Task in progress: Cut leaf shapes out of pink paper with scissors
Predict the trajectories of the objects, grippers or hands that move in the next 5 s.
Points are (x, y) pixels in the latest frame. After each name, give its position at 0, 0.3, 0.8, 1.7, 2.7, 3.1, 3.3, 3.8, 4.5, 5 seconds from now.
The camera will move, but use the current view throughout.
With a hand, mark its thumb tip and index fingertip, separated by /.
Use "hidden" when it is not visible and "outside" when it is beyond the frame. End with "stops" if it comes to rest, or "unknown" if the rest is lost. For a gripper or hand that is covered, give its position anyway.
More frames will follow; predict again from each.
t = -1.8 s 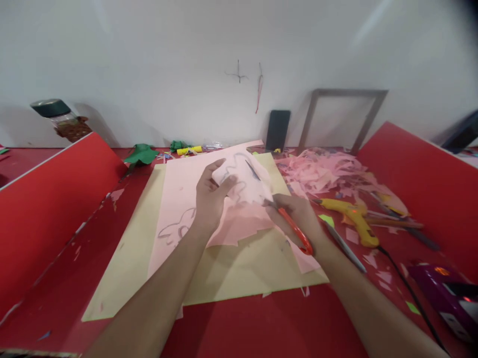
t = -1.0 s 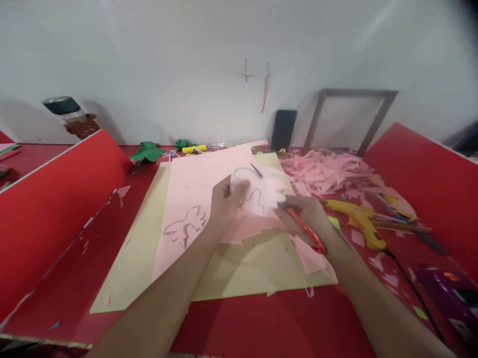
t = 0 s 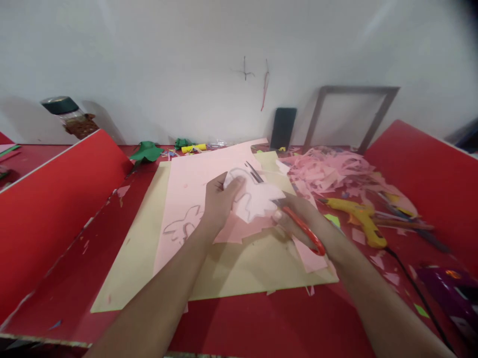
scissors with red and yellow handles: (281, 204) (282, 209) (286, 209) (284, 208) (279, 207) (279, 207) (280, 208) (278, 207) (282, 213) (285, 214)
small pink paper piece with leaf outline: (253, 195) (260, 202) (264, 205) (261, 204) (253, 205) (252, 206) (249, 205) (247, 207) (239, 215) (235, 219)
left hand: (243, 177)/(237, 189) (253, 181)/(245, 192) (258, 187)/(250, 197) (258, 185)/(248, 197) (251, 188)/(239, 196) (251, 187)/(238, 196) (250, 188)/(236, 196) (249, 190)/(237, 199) (245, 200)/(235, 204) (244, 204)/(236, 208)
right hand: (266, 217)/(263, 205) (268, 226)/(260, 209) (267, 217)/(260, 206) (267, 215)/(275, 219) (270, 217)/(271, 218) (266, 214)/(278, 223) (266, 215)/(277, 222) (267, 217)/(278, 223) (270, 225)/(268, 220) (276, 227)/(274, 222)

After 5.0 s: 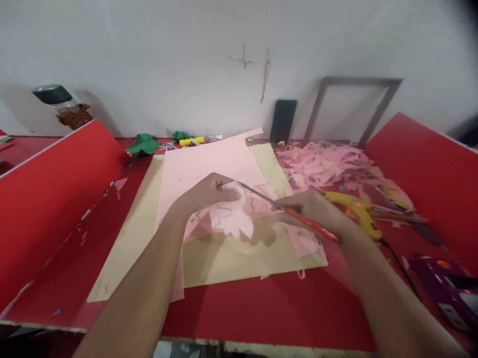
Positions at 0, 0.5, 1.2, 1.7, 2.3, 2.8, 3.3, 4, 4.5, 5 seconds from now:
scissors with red and yellow handles: (282, 207) (281, 192) (289, 185) (288, 186) (288, 189) (292, 186) (290, 188) (279, 193) (270, 200) (271, 199)
small pink paper piece with leaf outline: (233, 211) (247, 178) (252, 180) (252, 182) (250, 181) (256, 177) (257, 167) (239, 176) (226, 183) (223, 174)
left hand: (242, 196)/(234, 200) (252, 182)/(242, 182) (249, 177)/(245, 179) (249, 177)/(246, 179) (249, 178)/(241, 183) (263, 196)/(254, 197) (245, 167)/(241, 182) unknown
right hand: (273, 219)/(272, 215) (266, 199)/(272, 202) (279, 188)/(280, 207) (276, 191)/(271, 191) (273, 192)/(272, 193) (276, 188)/(275, 187) (274, 188)/(275, 188) (264, 194)/(264, 188) (255, 204)/(255, 196) (255, 203)/(254, 199)

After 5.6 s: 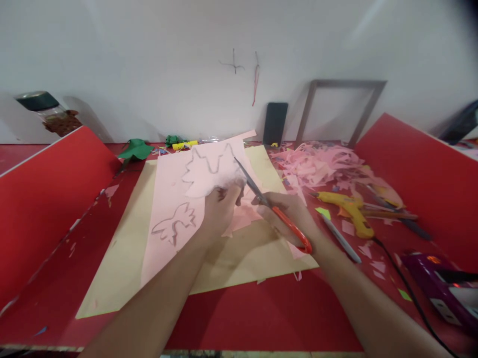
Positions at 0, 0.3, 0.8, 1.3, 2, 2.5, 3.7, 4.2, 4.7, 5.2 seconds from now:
scissors with red and yellow handles: (267, 203) (269, 203) (270, 204) (271, 202) (275, 196) (294, 184) (286, 190) (279, 193) (276, 196) (275, 196)
small pink paper piece with leaf outline: (212, 170) (217, 165) (218, 166) (221, 163) (223, 165) (260, 162) (267, 205) (254, 196) (244, 189) (244, 190)
left hand: (241, 180)/(237, 200) (238, 184)/(232, 201) (240, 185)/(232, 200) (235, 176)/(232, 198) (246, 177)/(238, 199) (265, 190)/(260, 203) (265, 192)/(272, 203) (258, 184)/(251, 185) (242, 173)/(236, 174) (245, 175)/(237, 181)
right hand: (252, 213)/(252, 209) (257, 210)/(256, 211) (260, 212)/(258, 208) (257, 213)/(258, 208) (261, 206)/(258, 195) (274, 187)/(276, 185) (275, 204)/(275, 201) (269, 203)/(267, 195) (270, 208)/(260, 197) (268, 208)/(259, 197)

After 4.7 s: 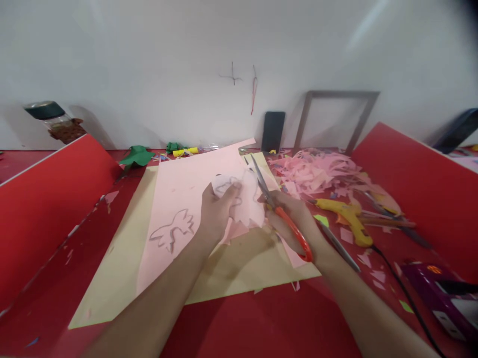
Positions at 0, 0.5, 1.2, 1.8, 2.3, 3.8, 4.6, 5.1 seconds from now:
scissors with red and yellow handles: (273, 204) (272, 204) (274, 203) (274, 204) (274, 204) (286, 215) (283, 214) (282, 214)
small pink paper piece with leaf outline: (242, 197) (242, 198) (242, 203) (241, 204) (241, 203) (234, 188) (240, 192) (239, 193)
left hand: (239, 181)/(234, 182) (243, 183)/(235, 189) (244, 186)/(238, 191) (243, 186)/(236, 190) (243, 187)/(236, 190) (233, 183)/(223, 185) (242, 189)/(222, 199) (234, 189)/(225, 196)
right hand: (268, 215)/(258, 204) (266, 216)/(257, 205) (269, 216)/(259, 206) (270, 213)/(259, 206) (264, 213)/(262, 207) (276, 226)/(280, 226) (274, 224)/(281, 230) (274, 225)/(277, 228)

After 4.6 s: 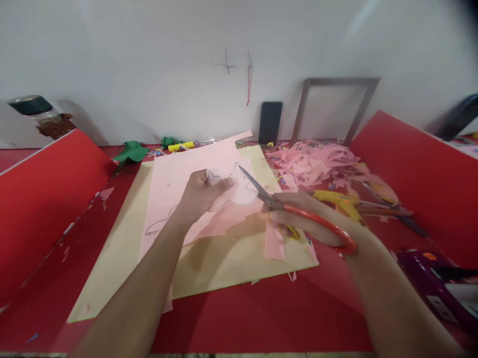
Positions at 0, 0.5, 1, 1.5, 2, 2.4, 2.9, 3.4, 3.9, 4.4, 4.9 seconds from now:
scissors with red and yellow handles: (278, 205) (278, 205) (275, 207) (271, 207) (265, 208) (263, 208) (266, 197) (268, 197) (267, 196) (268, 196) (272, 194)
small pink paper piece with leaf outline: (235, 185) (234, 186) (235, 186) (232, 184) (230, 180) (229, 177) (237, 174) (242, 181) (240, 177) (241, 177) (246, 167)
left hand: (237, 181)/(217, 192) (229, 181)/(220, 189) (233, 183)/(214, 192) (234, 175)/(220, 185) (226, 168)/(215, 162) (224, 166)/(209, 155) (232, 173)/(219, 151) (246, 184)/(237, 189) (243, 181)/(236, 188) (241, 179)/(233, 181) (246, 189)/(238, 186)
right hand: (269, 215)/(276, 221) (269, 216)/(273, 220) (264, 216)/(273, 223) (262, 214)/(271, 223) (255, 216)/(268, 227) (251, 214)/(255, 218) (255, 202)/(253, 201) (256, 200)/(264, 210) (256, 201)/(257, 203) (259, 203)/(254, 203) (263, 198)/(258, 197)

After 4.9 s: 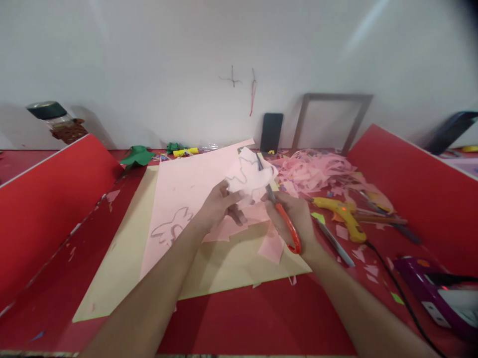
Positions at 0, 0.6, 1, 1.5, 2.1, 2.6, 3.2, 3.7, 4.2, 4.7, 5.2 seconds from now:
scissors with red and yellow handles: (274, 200) (267, 206) (260, 210) (264, 205) (268, 207) (271, 208) (272, 207) (272, 206) (274, 204) (269, 207) (271, 211)
small pink paper piece with leaf outline: (250, 174) (230, 168) (211, 179) (220, 183) (229, 185) (243, 190) (246, 191) (246, 191) (241, 187) (226, 181) (223, 179)
left hand: (250, 194)/(242, 191) (230, 175)/(220, 182) (237, 178)/(231, 192) (242, 185)/(244, 196) (244, 184)/(244, 202) (257, 193)/(254, 204) (258, 193)/(257, 206) (260, 192)/(254, 208) (252, 190)/(248, 204) (237, 190)/(238, 197) (235, 194)/(236, 197)
right hand: (266, 204)/(261, 203) (261, 209)/(257, 205) (249, 218)/(250, 209) (250, 214)/(244, 205) (250, 211)/(249, 205) (261, 208)/(259, 208) (260, 211)/(260, 208) (262, 207)/(256, 202) (262, 208)/(267, 215) (263, 216)/(256, 210) (266, 221)/(257, 215)

